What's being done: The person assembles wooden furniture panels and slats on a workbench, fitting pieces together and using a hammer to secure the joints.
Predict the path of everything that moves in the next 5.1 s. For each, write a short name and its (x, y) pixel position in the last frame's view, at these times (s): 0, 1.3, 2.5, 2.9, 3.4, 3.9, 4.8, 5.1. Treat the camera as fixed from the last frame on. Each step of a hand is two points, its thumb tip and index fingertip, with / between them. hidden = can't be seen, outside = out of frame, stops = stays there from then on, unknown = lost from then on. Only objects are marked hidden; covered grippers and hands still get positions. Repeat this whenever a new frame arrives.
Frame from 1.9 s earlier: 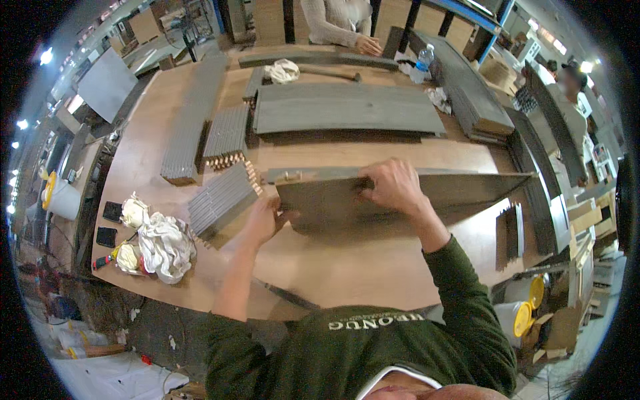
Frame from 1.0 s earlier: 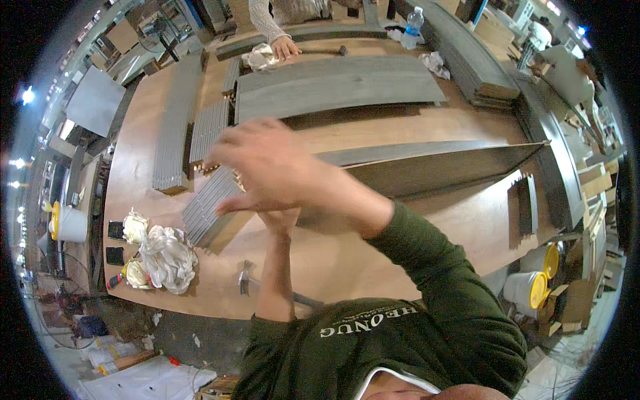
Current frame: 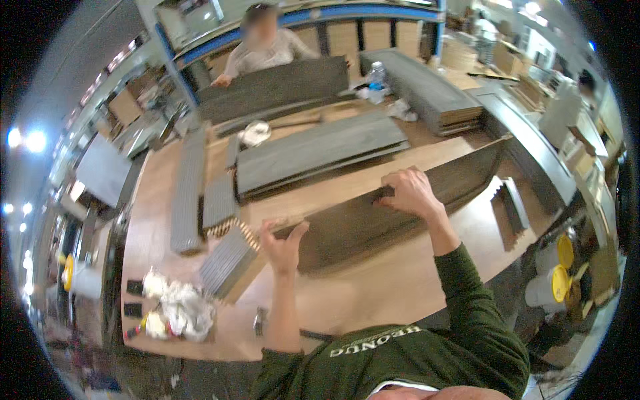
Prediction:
grey wooden door panel: (395, 215) (432, 253) (413, 221) (403, 222) (400, 218) (399, 219) (419, 203) (419, 214)
long grey frame rail: (366, 202) (366, 202) (354, 205) (412, 151) (412, 169) (415, 175) (408, 178) (409, 187)
left hand: (299, 224)/(277, 222) (288, 256)/(279, 240) (262, 253)/(263, 244) (288, 225)/(276, 217) (285, 216)/(278, 198) (285, 233)/(283, 207) (280, 259)/(273, 223) (279, 258)/(284, 224)
right hand: (376, 204)/(383, 186) (394, 266)/(414, 254) (414, 217)/(413, 200) (394, 211)/(393, 200) (389, 208)/(387, 200) (377, 225)/(384, 200) (508, 131)/(492, 132) (503, 136)/(497, 139)

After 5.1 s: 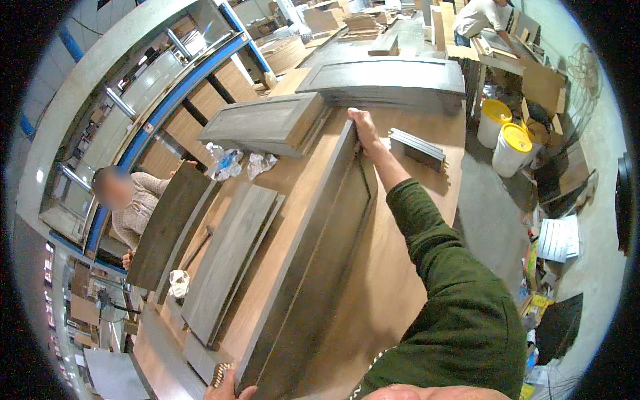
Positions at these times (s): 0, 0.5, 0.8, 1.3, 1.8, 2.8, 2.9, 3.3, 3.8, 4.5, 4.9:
grey wooden door panel: (320, 275) (319, 288) (323, 295) (292, 340) (278, 369) (287, 305) (280, 299) (292, 294) (289, 298) (295, 286) (294, 281)
long grey frame rail: (300, 250) (285, 336) (286, 366) (250, 352) (233, 384) (232, 340) (226, 339) (231, 338) (233, 352) (246, 326) (242, 327)
left hand: (253, 387)/(233, 366) (263, 389)/(236, 371) (264, 392)/(241, 376) (254, 399)/outside (245, 393)/outside (251, 351)/(236, 363) (250, 353)/(235, 364) (249, 353)/(233, 364) (253, 351)/(240, 363) (251, 348)/(240, 358) (250, 349)/(236, 358)
right hand: (351, 109)/(350, 114) (323, 49)/(321, 47) (318, 124)/(318, 116) (274, 358)/(248, 331) (252, 381)/(232, 368) (223, 391)/(188, 369) (222, 390)/(187, 368) (190, 389)/(155, 358) (237, 381)/(227, 365) (201, 380)/(171, 352) (238, 371)/(202, 353)

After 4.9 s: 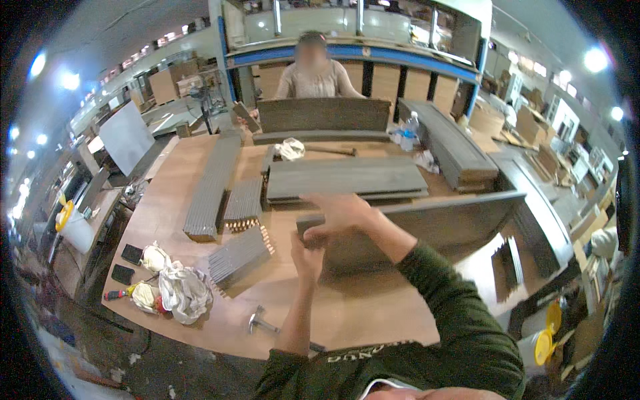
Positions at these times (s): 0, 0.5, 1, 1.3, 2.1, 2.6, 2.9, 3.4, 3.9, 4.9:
grey wooden door panel: (418, 235) (412, 223) (532, 102) (494, 186) (453, 210) (468, 191) (473, 216) (510, 176) (484, 219) (494, 225)
long grey frame rail: (418, 210) (437, 199) (579, 164) (497, 229) (458, 237) (474, 220) (482, 232) (512, 205) (488, 239) (498, 247)
left hand: (326, 236)/(308, 229) (313, 284)/(303, 266) (350, 209)/(300, 166) (449, 191)/(464, 151) (444, 197)/(440, 174) (457, 196)/(457, 174) (471, 204)/(471, 187) (504, 172)/(502, 149) (483, 205)/(484, 186) (490, 212)/(490, 185)
right hand: (312, 234)/(306, 194) (404, 213)/(396, 190) (595, 183)/(592, 153) (505, 214)/(506, 212) (464, 293)/(466, 289) (462, 296)/(464, 293) (462, 296)/(463, 292) (467, 299)/(468, 295) (464, 297)/(465, 293) (458, 294)/(459, 291)

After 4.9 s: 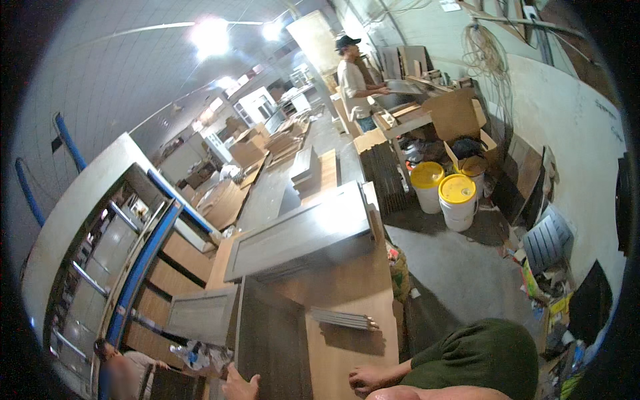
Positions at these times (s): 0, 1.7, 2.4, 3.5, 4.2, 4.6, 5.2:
grey wooden door panel: (275, 370) outside (310, 224) (309, 223) (301, 241) (303, 238) (290, 238)
long grey frame rail: (305, 365) (264, 385) (304, 189) (306, 198) (298, 216) (301, 214) (288, 211)
left hand: (258, 379)/(228, 365) outside (255, 257)/(255, 262) (311, 244)/(292, 252) unknown
right hand: (356, 389)/(354, 387) (376, 311)/(365, 300) (398, 174)/(392, 176) (360, 194)/(359, 189) (360, 188)/(359, 188) (361, 192)/(359, 192) (418, 305)/(419, 303)

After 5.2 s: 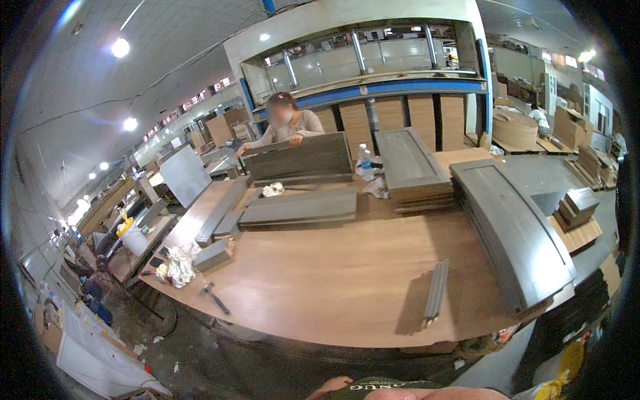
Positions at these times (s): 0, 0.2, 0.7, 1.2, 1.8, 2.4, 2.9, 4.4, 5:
left hand: (359, 379)/(360, 379) (312, 385)/(312, 385) outside (236, 322)/(230, 315) (234, 305)/(232, 299) (238, 273)/(238, 264) (200, 260)/(198, 254) (221, 246)/(211, 239) (230, 247)/(221, 240)
right hand: (442, 369)/(445, 369) (405, 374)/(409, 376) (309, 379)/(312, 380) (321, 288)/(324, 293) (407, 307)/(409, 305) (362, 302)/(375, 296) (240, 306)/(248, 292) (223, 299)/(234, 282) (225, 296)/(238, 280)

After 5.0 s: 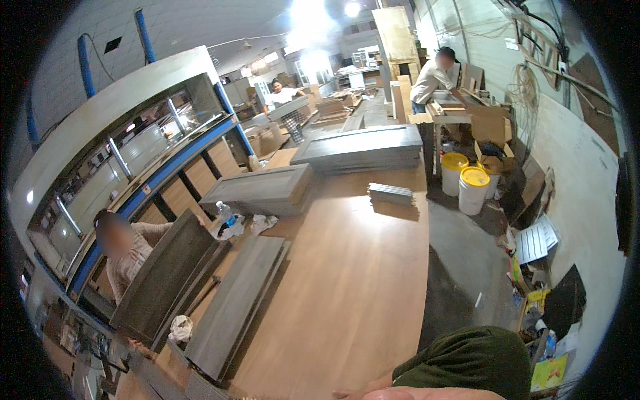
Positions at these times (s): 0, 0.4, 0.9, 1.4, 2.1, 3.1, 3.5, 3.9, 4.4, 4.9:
bundle of long grey slats: (155, 378) (155, 378) (155, 378) (155, 378) hidden (325, 381) (359, 320) (332, 275) (337, 265) (337, 265)

